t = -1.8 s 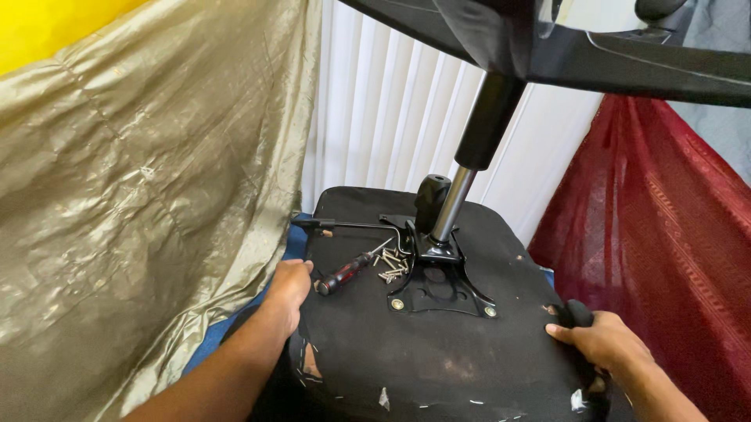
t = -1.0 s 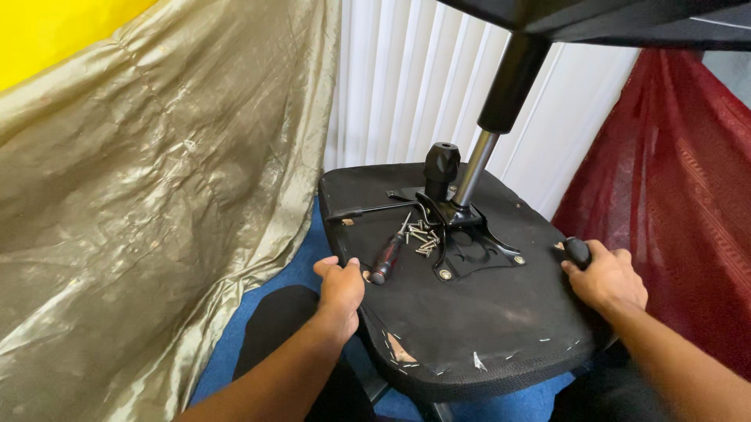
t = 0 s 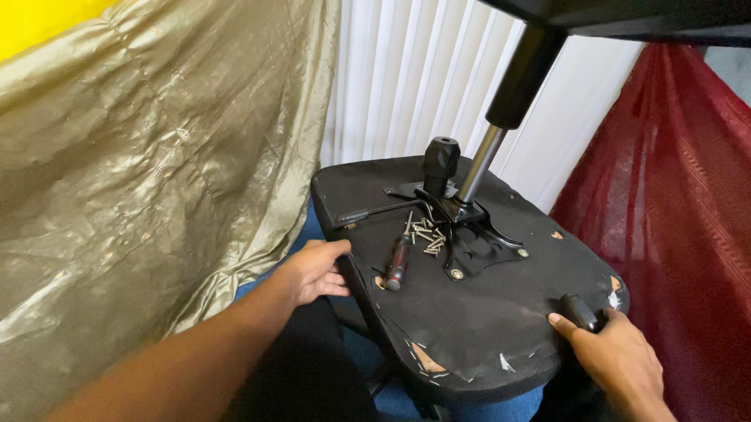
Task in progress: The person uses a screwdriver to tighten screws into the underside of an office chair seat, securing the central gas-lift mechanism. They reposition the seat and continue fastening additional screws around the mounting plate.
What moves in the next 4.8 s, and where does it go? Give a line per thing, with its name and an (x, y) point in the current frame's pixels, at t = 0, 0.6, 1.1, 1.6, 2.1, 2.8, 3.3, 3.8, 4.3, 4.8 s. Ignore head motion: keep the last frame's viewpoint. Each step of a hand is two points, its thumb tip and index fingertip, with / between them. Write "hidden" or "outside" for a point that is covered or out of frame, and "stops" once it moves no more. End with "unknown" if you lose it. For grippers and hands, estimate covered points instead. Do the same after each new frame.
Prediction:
black office chair seat with gas-lift: (469, 270) (475, 272) (491, 275) (488, 274) (471, 258) stops
black-handled screwdriver: (581, 314) (635, 276) (642, 335) (653, 321) (639, 281) (646, 275) (648, 259) (665, 256) (664, 258) (661, 265)
left hand: (350, 246)/(356, 256) (407, 308)/(392, 313) (360, 224)/(327, 194) (371, 258)/(332, 215) (344, 291)/(312, 257) (344, 250)/(329, 242) (356, 272)/(331, 262) (355, 260)/(336, 265) (346, 243)/(328, 252) (343, 237)/(337, 250)
right hand: (555, 319)/(602, 321) (609, 288)/(639, 279) (610, 341)/(641, 327) (626, 336)/(641, 323) (613, 295)/(644, 283) (609, 282)/(654, 293) (612, 269)/(656, 285) (633, 267)/(667, 289) (628, 270)/(664, 289) (623, 276)/(674, 297)

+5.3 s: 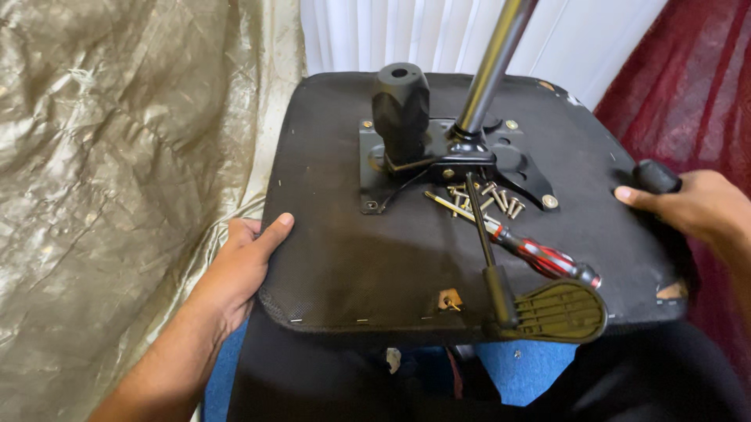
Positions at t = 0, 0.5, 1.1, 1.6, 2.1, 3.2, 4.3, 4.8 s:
black office chair seat with gas-lift: (452, 202) (451, 201) (455, 212) (459, 234) (457, 236) (458, 223) stops
black-handled screwdriver: (658, 179) (662, 184) (660, 200) (657, 209) (646, 200) (618, 196) stops
left hand: (285, 215)/(279, 229) (284, 231)/(276, 244) (291, 233)/(262, 221) (320, 239)/(247, 218) (495, 234)/(491, 206) (511, 216)/(514, 205) (501, 223)/(511, 210) (539, 202)/(563, 185)
right hand: (621, 198)/(665, 212) (629, 202)/(642, 212) (629, 219)/(666, 238) (618, 229)/(649, 234) (616, 224)/(656, 186) (604, 212)/(633, 193) stops

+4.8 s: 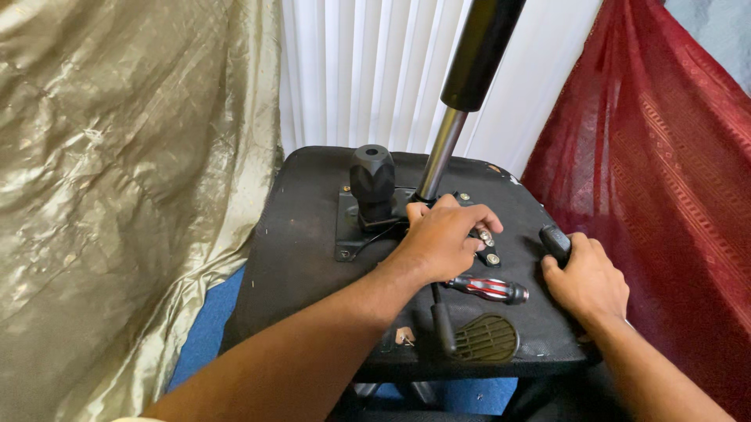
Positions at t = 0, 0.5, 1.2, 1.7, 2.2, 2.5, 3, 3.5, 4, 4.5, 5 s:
black-handled screwdriver: (557, 246) (558, 248) (561, 250) (568, 252) (562, 251) (556, 233) (473, 212) (421, 174) (385, 169) (375, 164) (363, 179)
silver screw: (485, 237) (483, 231) (446, 205) (345, 235) (345, 254) (346, 259) (344, 256) (345, 258) (350, 262) stops
left hand: (478, 247)/(495, 234) (476, 243)/(495, 227) (451, 212)/(455, 192) (346, 241)/(351, 226) (344, 260)/(344, 248) (348, 264)/(349, 253) (349, 259)/(351, 254) (347, 258)/(349, 250) (350, 270)/(343, 251) (343, 258)/(344, 252) (347, 265)/(348, 258)
right hand: (545, 259)/(570, 244) (546, 260)/(571, 245) (549, 263)/(574, 247) (556, 267)/(581, 251) (547, 264)/(573, 248) (516, 226)/(543, 227) (423, 196)/(461, 200) (396, 148)/(404, 144) (381, 159)/(388, 130) (380, 156)/(376, 118) (364, 179)/(350, 117)

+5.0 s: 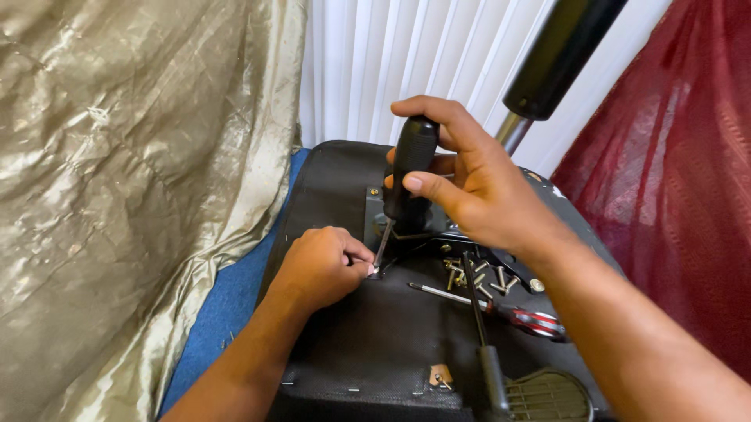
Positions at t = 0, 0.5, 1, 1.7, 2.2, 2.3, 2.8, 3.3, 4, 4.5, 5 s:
silver screw: (374, 268) (377, 263) (377, 257) stops
right hand: (404, 182)/(397, 108) (412, 151)/(404, 101) (425, 141)/(420, 94) (395, 149)/(405, 114) (364, 153)/(376, 111) (355, 150)/(370, 107) (394, 144)/(391, 101) (426, 142)/(409, 89) (418, 138)/(413, 90) (432, 130)/(422, 98) (406, 145)/(418, 112)

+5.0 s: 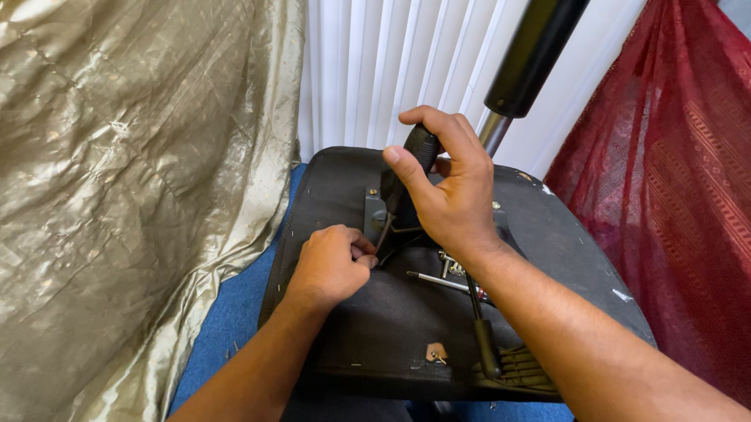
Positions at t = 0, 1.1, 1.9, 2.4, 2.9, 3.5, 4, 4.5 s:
right hand: (393, 149)/(404, 119) (416, 141)/(407, 93) (415, 139)/(406, 86) (397, 141)/(399, 108) (392, 146)/(394, 115) (402, 141)/(404, 110) (418, 128)/(413, 90) (428, 133)/(418, 93)

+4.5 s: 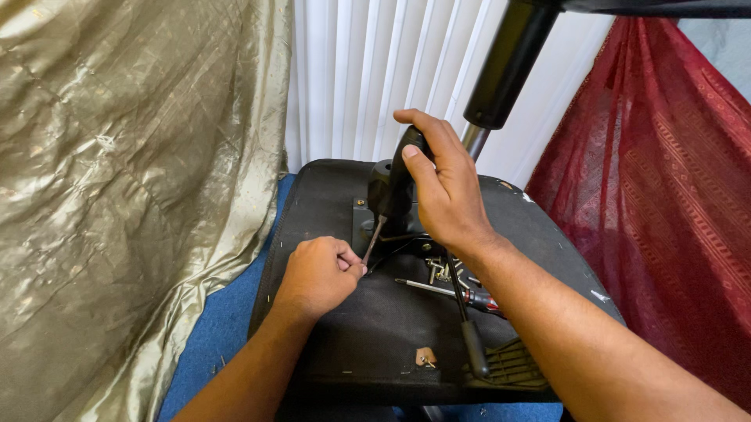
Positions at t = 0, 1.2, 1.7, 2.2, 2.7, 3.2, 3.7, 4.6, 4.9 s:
black-handled screwdriver: (393, 188) (380, 191) (376, 191) (375, 192) (362, 188) (374, 183) (367, 189) (371, 186) (376, 186)
left hand: (360, 269)/(356, 267) (359, 267)/(360, 261) (358, 270)/(358, 263) (359, 269)/(359, 263) (359, 271)/(356, 264) (362, 268)/(355, 264) (364, 267)/(361, 261) (405, 206)/(391, 195) (408, 200)/(398, 204)
right hand: (408, 149)/(398, 112) (361, 155)/(373, 122) (380, 157)/(369, 112) (359, 159)/(369, 122) (341, 164)/(347, 122) (373, 150)/(364, 110) (355, 165)/(355, 128) stops

